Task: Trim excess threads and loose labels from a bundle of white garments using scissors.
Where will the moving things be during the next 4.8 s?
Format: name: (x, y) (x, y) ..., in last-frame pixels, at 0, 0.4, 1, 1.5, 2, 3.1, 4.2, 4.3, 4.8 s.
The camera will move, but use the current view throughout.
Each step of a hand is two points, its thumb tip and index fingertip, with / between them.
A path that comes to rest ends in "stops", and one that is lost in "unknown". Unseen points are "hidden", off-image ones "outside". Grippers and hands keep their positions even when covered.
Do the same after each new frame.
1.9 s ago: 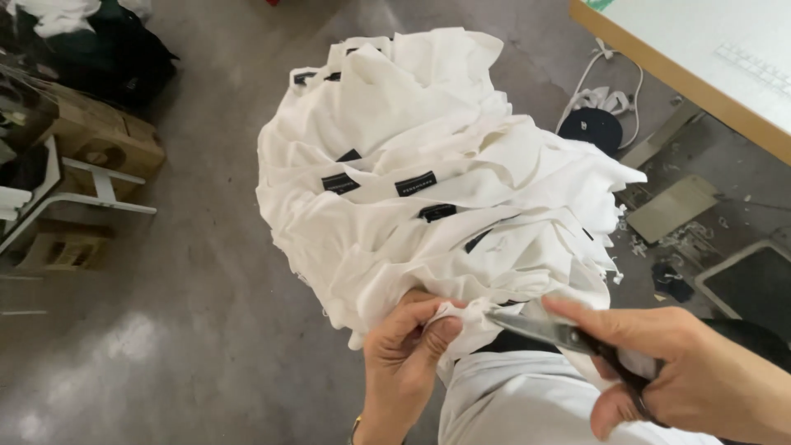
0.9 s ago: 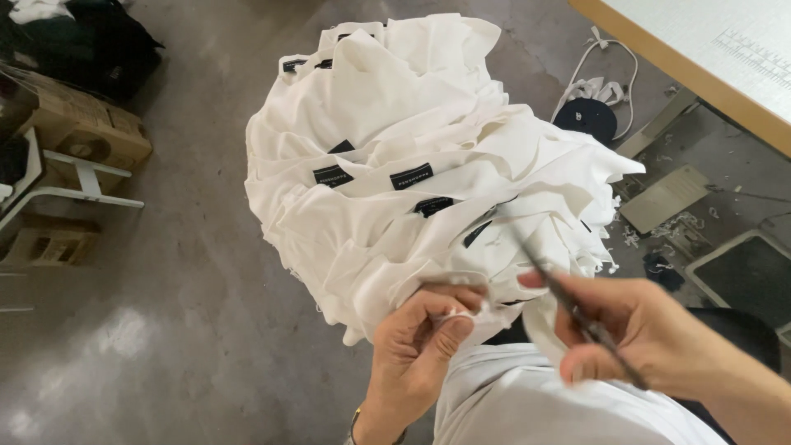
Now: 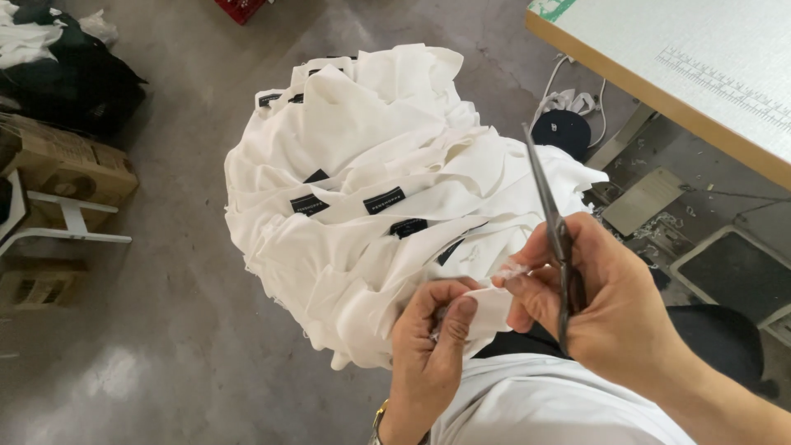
metal scissors with black handles: (559, 237) (589, 232) (548, 339) (639, 279) (629, 215) (583, 225) (572, 349) (576, 351) (551, 339)
bundle of white garments with black labels: (398, 208) (402, 207) (403, 206) (408, 190) (423, 197) (422, 200) (406, 205) stops
left hand: (465, 302)/(471, 296) (473, 298)/(473, 296) (476, 307)/(473, 310) (390, 272)/(391, 269) (309, 253)/(301, 260) (532, 334)/(484, 312) (451, 286)/(450, 280) (453, 288)/(450, 281) (475, 301)/(467, 298)
right hand: (507, 282)/(528, 262) (551, 311)/(559, 206) (558, 441)/(504, 304) (592, 298)/(604, 270) (615, 244)/(617, 233) (535, 274)/(529, 259) (578, 373)/(529, 326) (592, 434)/(528, 323) (576, 405)/(496, 320)

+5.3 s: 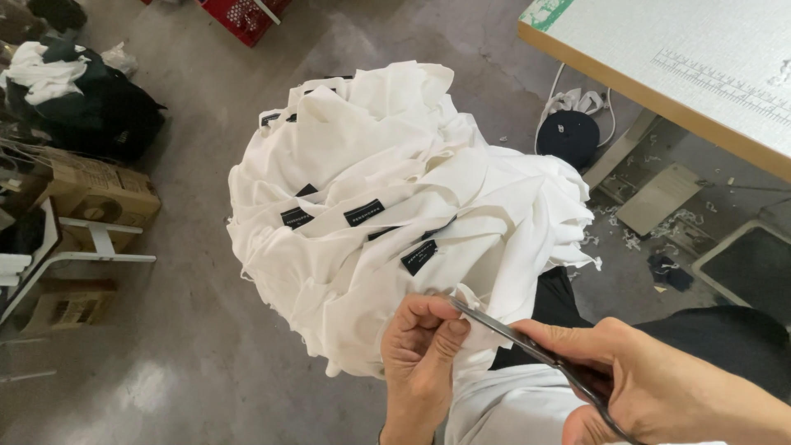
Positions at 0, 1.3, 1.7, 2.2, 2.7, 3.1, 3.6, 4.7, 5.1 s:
metal scissors with black handles: (544, 356) (587, 243) (713, 199) (568, 181) (636, 307) (569, 306) (563, 304) (603, 258) (676, 274)
bundle of white garments with black labels: (395, 222) (410, 208) (439, 213) (435, 214) (424, 232) (418, 228) (415, 227) (413, 222) (431, 219)
left hand: (461, 320)/(453, 315) (353, 233)/(347, 235) (342, 229)/(337, 220) (478, 271)/(472, 253) (455, 258)/(450, 248) (498, 283)/(492, 280) (504, 293)/(504, 293) (442, 229)/(449, 241) (634, 379)/(601, 297)
right hand: (546, 409)/(487, 348) (568, 273)/(580, 262) (646, 251)/(650, 234) (538, 259)/(517, 260) (624, 404)/(583, 259) (588, 418)/(526, 278) (586, 419)/(532, 272) (573, 285)/(590, 277) (623, 311)/(623, 299)

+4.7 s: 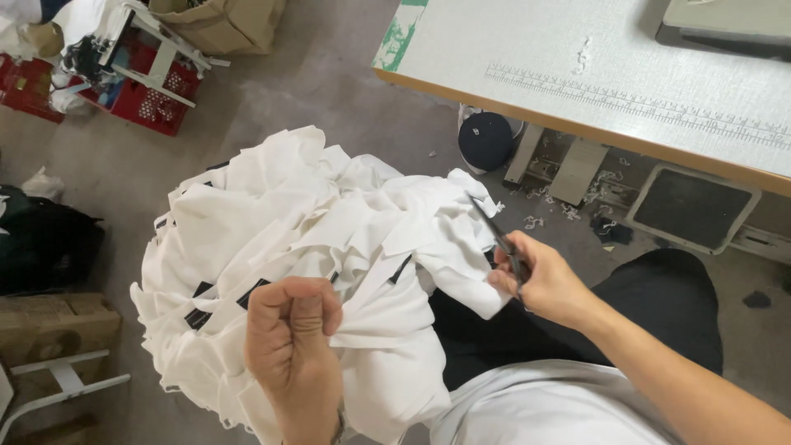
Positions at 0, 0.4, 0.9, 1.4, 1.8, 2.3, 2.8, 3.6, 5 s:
metal scissors with black handles: (504, 245) (540, 251) (521, 252) (501, 308) (494, 308) (569, 213) (518, 240) (518, 233) (515, 252)
left hand: (306, 289)/(315, 298) (520, 361)/(471, 298) (458, 305)/(465, 295) (443, 299)/(443, 291) (446, 302)/(445, 293) (329, 291)/(335, 288) (307, 281)/(311, 286) (476, 324)/(455, 314) (447, 284)/(450, 278)
right hand: (489, 277)/(500, 266) (506, 298)/(510, 285) (485, 301)/(495, 287) (518, 399)/(468, 275) (513, 400)/(464, 282) (535, 238)/(544, 216) (498, 268)/(509, 255) (500, 265)/(516, 257) (483, 293)/(464, 273)

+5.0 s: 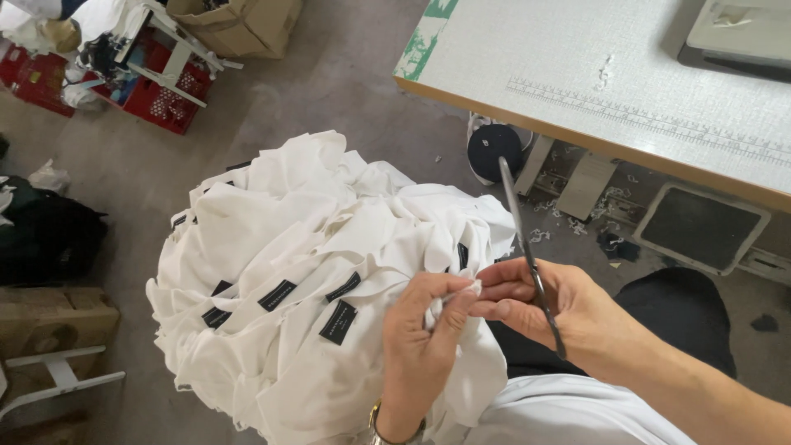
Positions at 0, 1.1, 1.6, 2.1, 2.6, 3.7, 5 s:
metal scissors with black handles: (533, 266) (526, 328) (579, 239) (536, 232) (573, 263) (543, 324) (651, 202)
bundle of white garments with black labels: (328, 284) (331, 288) (325, 291) (324, 284) (339, 282) (335, 288) (300, 301)
left hand: (467, 293)/(470, 287) (456, 294)/(455, 296) (455, 301)/(460, 297) (358, 293)/(363, 306) (547, 375)/(500, 313) (487, 308)/(492, 310) (471, 307)/(473, 312)
right hand: (501, 304)/(480, 284) (526, 407)/(487, 299) (538, 270)/(548, 239) (513, 263)/(529, 249) (545, 304)/(538, 279) (554, 415)/(518, 293) (570, 251)/(600, 231)

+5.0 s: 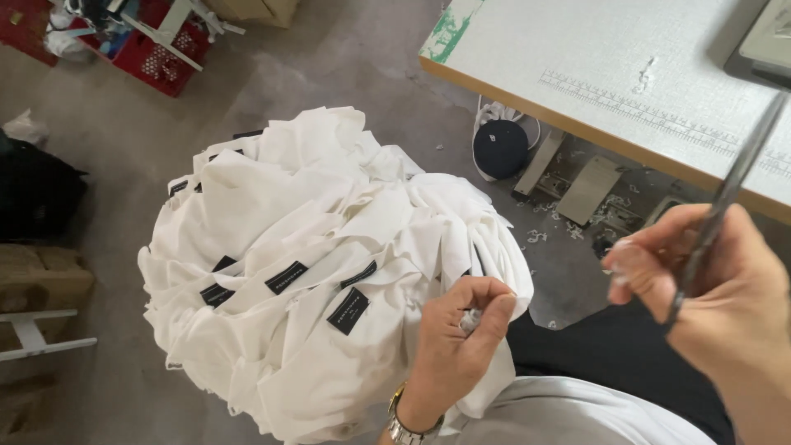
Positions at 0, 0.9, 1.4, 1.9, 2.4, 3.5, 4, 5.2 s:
metal scissors with black handles: (717, 216) hidden hidden (430, 164) (432, 152) (368, 159) (387, 197) (296, 306)
bundle of white garments with black labels: (331, 272) (370, 261) (347, 311) (334, 275) (314, 276) (331, 286) (330, 305) (362, 292)
left hand: (509, 301)/(509, 306) (203, 216)/(211, 207) unknown
right hand: (618, 257)/(653, 240) (500, 250)/(491, 234) (447, 204)/(447, 195) (414, 183)/(416, 170) (422, 194)/(405, 152) (364, 184)/(364, 167) (374, 226)/(367, 202) (314, 319)/(295, 290)

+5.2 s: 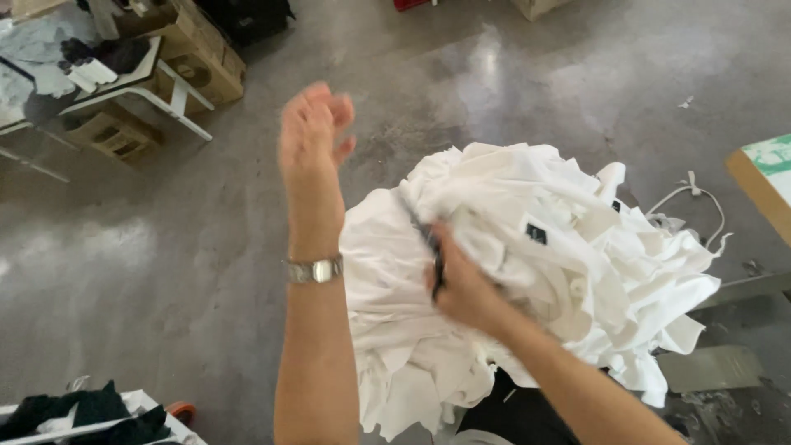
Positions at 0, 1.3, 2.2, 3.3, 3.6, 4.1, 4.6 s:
metal scissors with black handles: (430, 241) (767, 284) (708, 348) (675, 353) (697, 369) outside outside
bundle of white garments with black labels: (507, 278) (495, 266) (496, 252) (513, 261) (511, 262) (527, 262) (504, 265)
left hand: (336, 117)/(346, 124) (472, 231)/(457, 232) (546, 288)/(537, 254) (433, 311)/(439, 282) (427, 333)/(409, 330) (464, 262)/(457, 261) (636, 407)/(652, 373)
right hand: (438, 266)/(441, 226) (706, 281)/(722, 278) (656, 352)/(659, 348) (629, 356)/(636, 358) (653, 354)/(657, 353) (732, 308)/(726, 311) (720, 273)/(731, 254)

